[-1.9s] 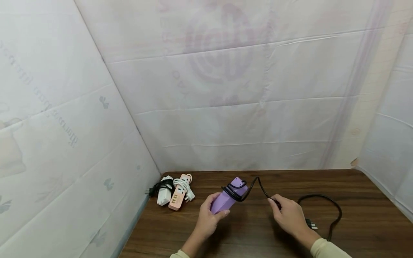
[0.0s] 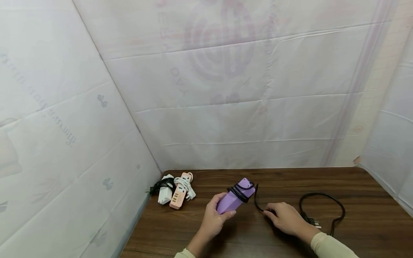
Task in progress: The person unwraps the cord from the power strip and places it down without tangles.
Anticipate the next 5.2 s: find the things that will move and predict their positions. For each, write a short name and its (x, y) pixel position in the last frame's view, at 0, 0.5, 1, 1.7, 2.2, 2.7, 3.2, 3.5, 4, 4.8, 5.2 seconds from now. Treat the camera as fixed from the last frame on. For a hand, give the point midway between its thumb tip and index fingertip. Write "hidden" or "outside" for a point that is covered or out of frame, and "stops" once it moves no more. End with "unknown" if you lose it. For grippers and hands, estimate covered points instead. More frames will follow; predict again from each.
right hand: (258, 216) (256, 220) (251, 200) (246, 205) (253, 201) (258, 193) (258, 192) (261, 193) (264, 196) (267, 199) (267, 204)

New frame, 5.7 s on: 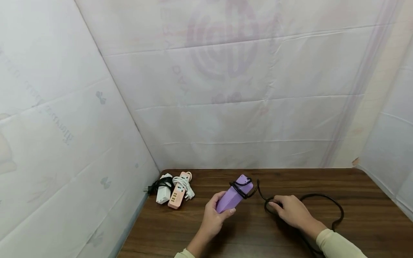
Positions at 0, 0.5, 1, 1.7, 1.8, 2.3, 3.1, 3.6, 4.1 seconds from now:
right hand: (269, 209) (264, 213) (264, 212) (256, 194) (254, 195) (247, 198) (248, 207) (251, 201) (256, 195)

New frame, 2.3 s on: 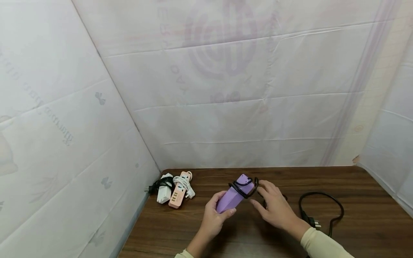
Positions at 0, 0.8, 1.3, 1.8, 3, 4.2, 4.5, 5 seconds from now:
right hand: (248, 197) (248, 205) (251, 200) (257, 194) (258, 204) (252, 206) (248, 200) (251, 202)

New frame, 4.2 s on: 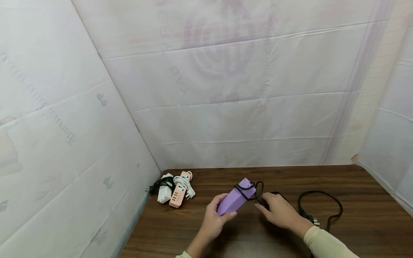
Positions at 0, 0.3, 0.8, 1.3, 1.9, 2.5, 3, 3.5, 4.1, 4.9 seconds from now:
purple power strip with black cord: (236, 198) (237, 200) (236, 197) (236, 196) (235, 197) (237, 196) (238, 195) (234, 192) (223, 187) (226, 190)
left hand: (228, 205) (229, 207) (228, 205) (228, 203) (227, 205) (229, 205) (230, 203) (226, 200) (217, 195) (220, 197)
right hand: (252, 205) (247, 199) (251, 200) (247, 195) (250, 198) (253, 189) (256, 184) (259, 188) (261, 190) (251, 188)

